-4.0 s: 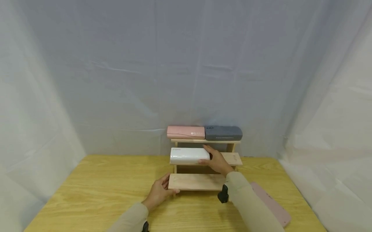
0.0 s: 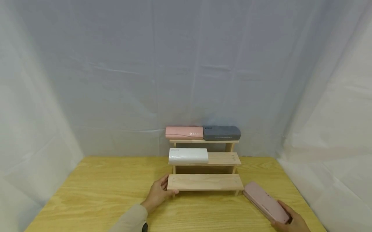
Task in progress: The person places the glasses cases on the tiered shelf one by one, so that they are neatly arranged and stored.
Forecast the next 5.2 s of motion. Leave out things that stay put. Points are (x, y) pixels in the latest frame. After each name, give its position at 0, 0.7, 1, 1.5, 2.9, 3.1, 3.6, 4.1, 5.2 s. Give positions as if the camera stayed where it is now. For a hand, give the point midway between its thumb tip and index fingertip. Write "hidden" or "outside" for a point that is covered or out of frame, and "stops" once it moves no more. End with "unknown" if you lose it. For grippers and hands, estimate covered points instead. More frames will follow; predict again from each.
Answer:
dusty pink glasses case: (266, 203) (269, 203) (270, 198) (259, 192) (212, 185) (208, 184) (198, 181) (191, 182) (189, 179)
right hand: (267, 207) (271, 205) (272, 202) (261, 194) (217, 186) (212, 184) (203, 181) (196, 180) (199, 174)

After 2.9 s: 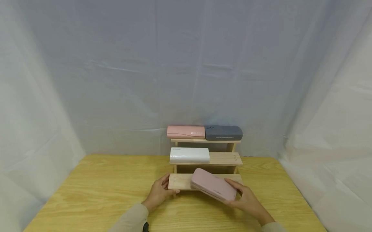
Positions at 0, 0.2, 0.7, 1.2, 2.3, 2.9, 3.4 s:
dusty pink glasses case: (213, 185) (209, 184) (199, 181) (192, 181) (190, 178) stops
right hand: (218, 186) (213, 184) (204, 181) (197, 180) (200, 174) stops

